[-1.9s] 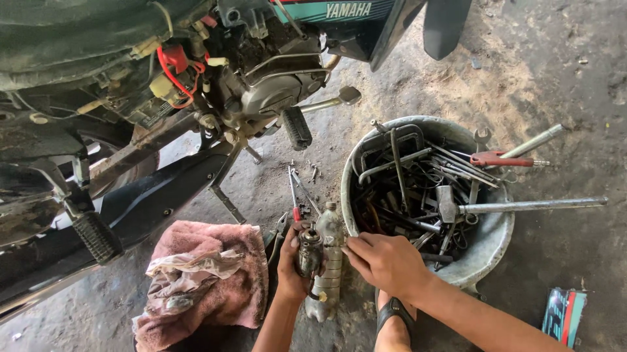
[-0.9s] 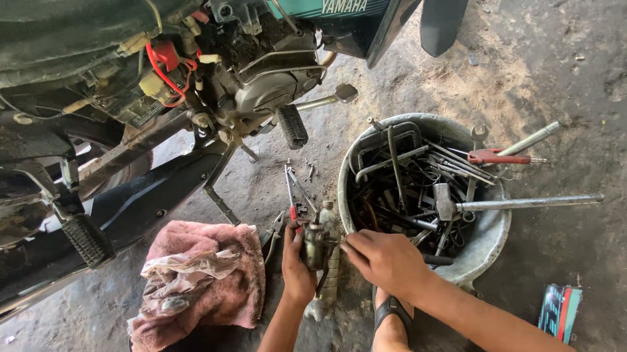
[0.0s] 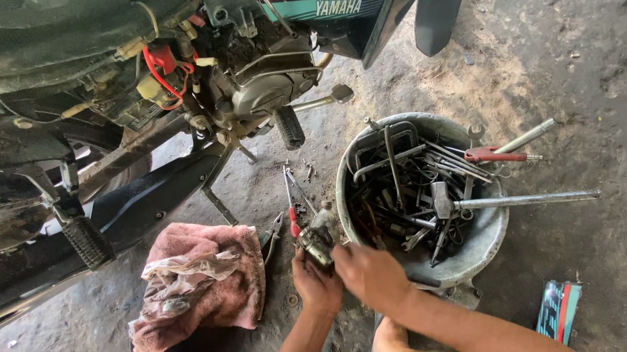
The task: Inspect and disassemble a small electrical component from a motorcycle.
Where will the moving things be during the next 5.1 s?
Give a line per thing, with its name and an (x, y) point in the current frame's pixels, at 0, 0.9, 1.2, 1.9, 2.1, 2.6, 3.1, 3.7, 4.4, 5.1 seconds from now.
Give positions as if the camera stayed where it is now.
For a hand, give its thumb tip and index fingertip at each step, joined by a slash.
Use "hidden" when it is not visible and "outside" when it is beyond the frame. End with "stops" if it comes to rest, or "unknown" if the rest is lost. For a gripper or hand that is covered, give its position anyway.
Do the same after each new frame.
left hand: (301, 251)/(316, 237) (302, 259)/(299, 240) (304, 257)/(296, 234) (318, 262)/(300, 233) (326, 261)/(299, 235) (325, 259)/(298, 237) (325, 260)/(299, 241) (327, 262)/(303, 242) (323, 256)/(298, 234) (294, 244)/(308, 229)
right hand: (340, 264)/(345, 257) (336, 262)/(340, 251) (335, 266)/(338, 256) (334, 264)/(335, 250) (337, 262)/(338, 246) (341, 265)/(348, 257) (342, 268)/(348, 257) (341, 265)/(345, 251) (339, 272)/(343, 258) (344, 261)/(347, 252)

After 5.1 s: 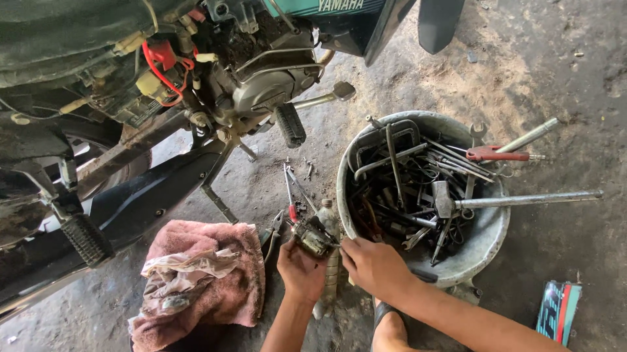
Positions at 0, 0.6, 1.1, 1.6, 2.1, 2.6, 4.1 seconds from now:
small starter motor with cable and plug: (312, 239) (315, 242) (320, 249) (326, 253) (323, 252) (325, 257) (326, 252)
black-handled scissors: (385, 262) (388, 261) (379, 255) (377, 252) (382, 260) (382, 247) (385, 251)
left hand: (293, 240)/(308, 226) (295, 240)/(307, 230) (308, 231)/(320, 238) (316, 237)/(326, 251) (317, 234)/(325, 249) (320, 234)/(331, 251) (316, 234)/(328, 246)
right hand: (344, 258)/(347, 249) (349, 259)/(352, 251) (353, 261)/(350, 247) (343, 256)/(345, 248) (355, 266)/(358, 249) (346, 249)/(353, 233) (343, 261)/(352, 253)

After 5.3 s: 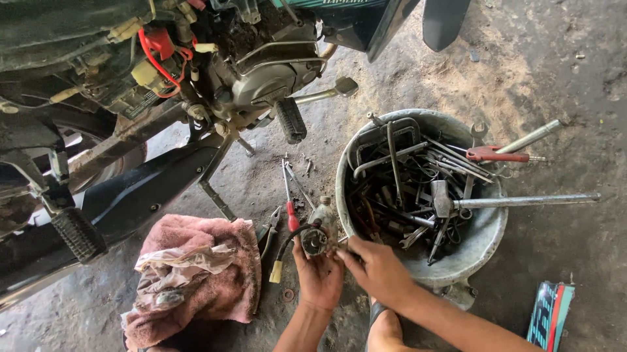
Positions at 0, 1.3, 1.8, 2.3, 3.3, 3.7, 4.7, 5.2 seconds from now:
black-handled scissors: (372, 262) (376, 255) (370, 258) (375, 256) (363, 263) (359, 266) (373, 265) (358, 257)
left hand: (296, 238)/(313, 229) (293, 241)/(301, 231) (291, 244)/(299, 240) (289, 242)/(303, 222) (291, 243)/(299, 224) (288, 247)/(301, 227) (288, 239)/(297, 228) (298, 248)/(303, 234)
right hand: (341, 255)/(351, 252) (342, 243)/(351, 241) (339, 249)/(347, 248) (342, 246)/(353, 245) (330, 254)/(341, 253) (326, 256)/(335, 255) (340, 253)/(350, 252) (331, 244)/(344, 245)

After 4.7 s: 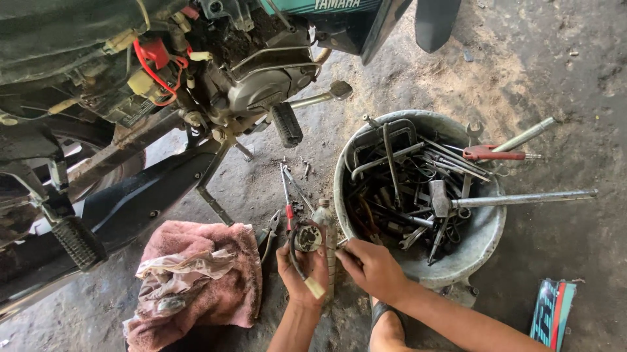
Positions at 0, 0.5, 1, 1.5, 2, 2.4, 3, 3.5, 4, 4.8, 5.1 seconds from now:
black-handled scissors: (372, 267) (357, 259) (364, 258) (371, 259) (369, 255) (366, 255) (368, 256) (375, 249) (392, 246) (394, 253) (397, 254)
left hand: (287, 242)/(297, 231) (298, 251)/(303, 237) (286, 236)/(302, 226) (287, 236)/(305, 229) (290, 240)/(307, 234) (285, 242)/(300, 233) (285, 242)/(303, 231) (284, 239)/(295, 230) (290, 236)/(285, 222) (308, 240)/(298, 218) (290, 236)/(287, 219)
right hand: (339, 256)/(350, 254) (331, 246)/(343, 247) (333, 246)/(334, 238) (334, 257)/(335, 247) (333, 256)/(335, 245) (328, 245)/(334, 244) (329, 248)/(336, 244) (332, 253)/(337, 246) (340, 263)/(344, 256) (337, 254)/(342, 249) (345, 236)/(354, 236)

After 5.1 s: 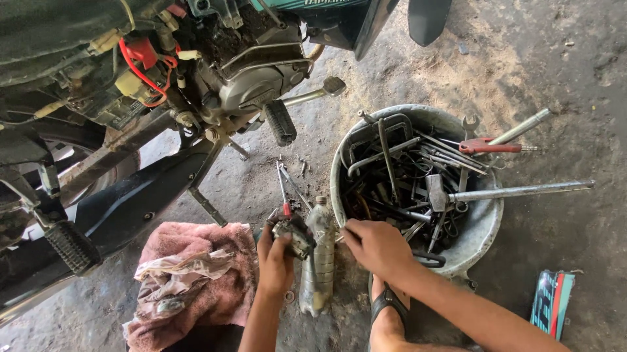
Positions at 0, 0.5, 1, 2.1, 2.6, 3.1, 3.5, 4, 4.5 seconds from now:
small starter motor with cable and plug: (295, 237) (297, 234) (302, 238) (303, 236) (303, 237) (303, 239) (300, 237) (300, 236) (307, 238)
black-handled scissors: (394, 250) (387, 255) (385, 256) (381, 255) (382, 248) (384, 244) (386, 248) stops
left hand: (287, 235)/(284, 218) (297, 232)/(290, 221) (302, 236)/(294, 226) (296, 232)/(288, 223) (298, 234)/(292, 226) (297, 235)/(291, 229) (293, 233)/(289, 228) (294, 233)/(289, 230) (290, 232)/(295, 231)
right hand: (341, 233)/(351, 234) (343, 239)/(345, 234) (343, 247)/(347, 241) (335, 256)/(341, 251) (337, 247)/(340, 235) stops

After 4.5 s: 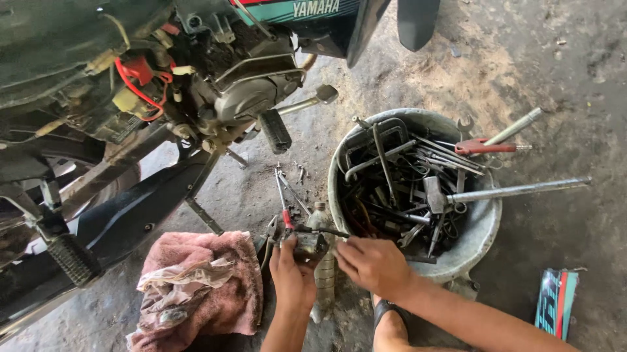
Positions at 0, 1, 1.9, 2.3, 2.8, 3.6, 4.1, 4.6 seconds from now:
small starter motor with cable and plug: (307, 244) (309, 244) (291, 243) (296, 244) (294, 244) (307, 248) (308, 248) (316, 253)
black-handled scissors: (383, 254) (375, 255) (359, 259) (359, 263) (355, 261) (378, 246) (370, 245) (377, 252)
left hand: (289, 239)/(294, 237) (293, 245)/(305, 237) (276, 250)/(282, 239) (279, 248)/(293, 236) (280, 249)/(289, 240) (293, 231)/(302, 233) (292, 237)/(310, 239) (305, 239)/(317, 243)
right hand: (337, 257)/(339, 245) (330, 250)/(327, 238) (327, 252)/(324, 240) (328, 263)/(329, 256) (325, 257)/(326, 250) (338, 260)/(335, 249) (330, 257)/(329, 245) (335, 247)/(336, 241)

